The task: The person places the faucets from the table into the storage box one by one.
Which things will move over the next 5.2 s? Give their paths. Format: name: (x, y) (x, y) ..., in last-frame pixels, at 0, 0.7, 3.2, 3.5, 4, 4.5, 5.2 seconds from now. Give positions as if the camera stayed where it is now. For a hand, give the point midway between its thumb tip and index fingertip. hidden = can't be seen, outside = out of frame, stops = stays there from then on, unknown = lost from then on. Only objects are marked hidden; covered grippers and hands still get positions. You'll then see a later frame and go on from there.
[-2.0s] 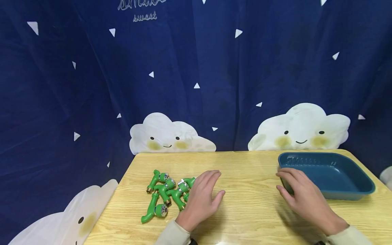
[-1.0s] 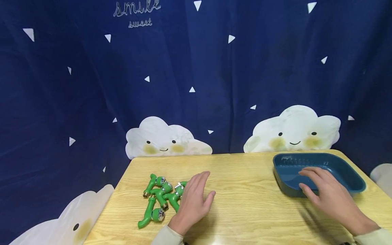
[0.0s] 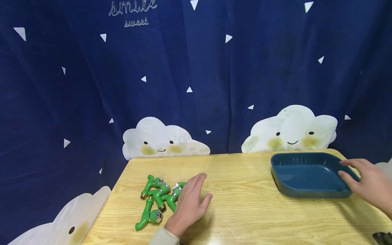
blue plastic storage box: (315, 175) (316, 175) (309, 175) (305, 176) (299, 179) (294, 180) (280, 183)
left hand: (211, 183) (210, 185) (202, 187) (202, 187) (203, 188) (202, 188) (200, 188)
right hand: (341, 167) (353, 165) (352, 179) (349, 180) (342, 182) (336, 182) (320, 186)

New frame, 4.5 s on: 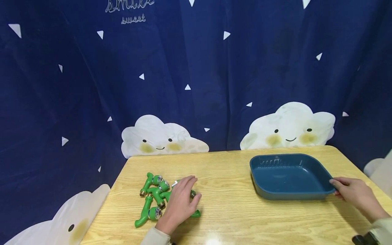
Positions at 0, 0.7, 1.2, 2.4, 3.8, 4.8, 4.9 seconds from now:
blue plastic storage box: (292, 176) (278, 179) (270, 181) (245, 188) (241, 188) (239, 188) (238, 188)
left hand: (201, 185) (199, 186) (199, 187) (197, 186) (196, 187) (187, 186) (184, 187)
right hand: (333, 179) (318, 183) (308, 184) (280, 192) (278, 179) (270, 180) (268, 180)

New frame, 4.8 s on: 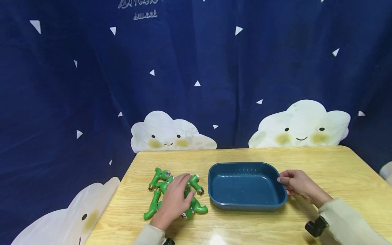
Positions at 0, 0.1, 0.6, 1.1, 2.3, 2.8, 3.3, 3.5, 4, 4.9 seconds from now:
green faucet with chrome nozzle: (158, 176) (158, 176) (158, 176) (158, 176) (158, 175) (156, 173) (149, 174) (148, 175) (147, 176) (145, 174)
left hand: (195, 182) (192, 183) (186, 185) (184, 183) (160, 176) (158, 174) (154, 175) stops

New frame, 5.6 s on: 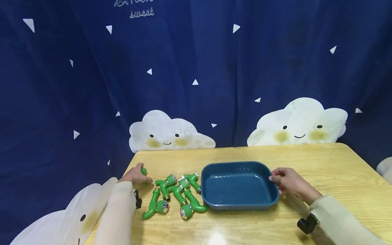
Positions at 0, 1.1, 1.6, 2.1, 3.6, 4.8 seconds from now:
green faucet with chrome nozzle: (143, 171) (165, 157) (195, 157) (217, 165) (246, 181) (255, 186)
left hand: (149, 172) (174, 157) (204, 159) (226, 168) (253, 187) (258, 190)

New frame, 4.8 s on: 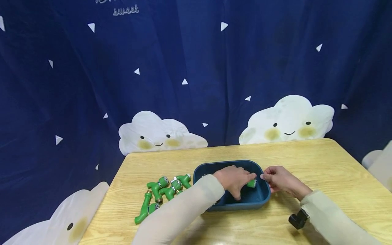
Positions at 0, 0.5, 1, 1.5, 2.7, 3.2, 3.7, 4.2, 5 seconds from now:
left hand: (250, 188) (251, 188) (251, 186) (250, 187) (244, 190) (246, 186) (250, 185) (245, 172) (215, 158)

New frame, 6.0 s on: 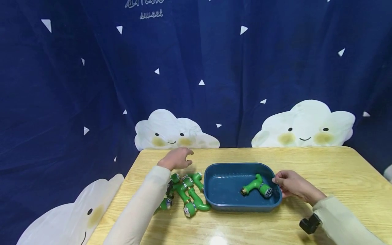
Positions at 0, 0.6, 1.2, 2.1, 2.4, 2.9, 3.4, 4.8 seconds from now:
green faucet with chrome nozzle: (173, 180) (173, 180) (168, 183) (168, 176) (169, 174) (169, 174) (169, 172) (168, 169)
left hand: (194, 158) (178, 167) (176, 175) (175, 169) (176, 167) (173, 166) (176, 170) (173, 170)

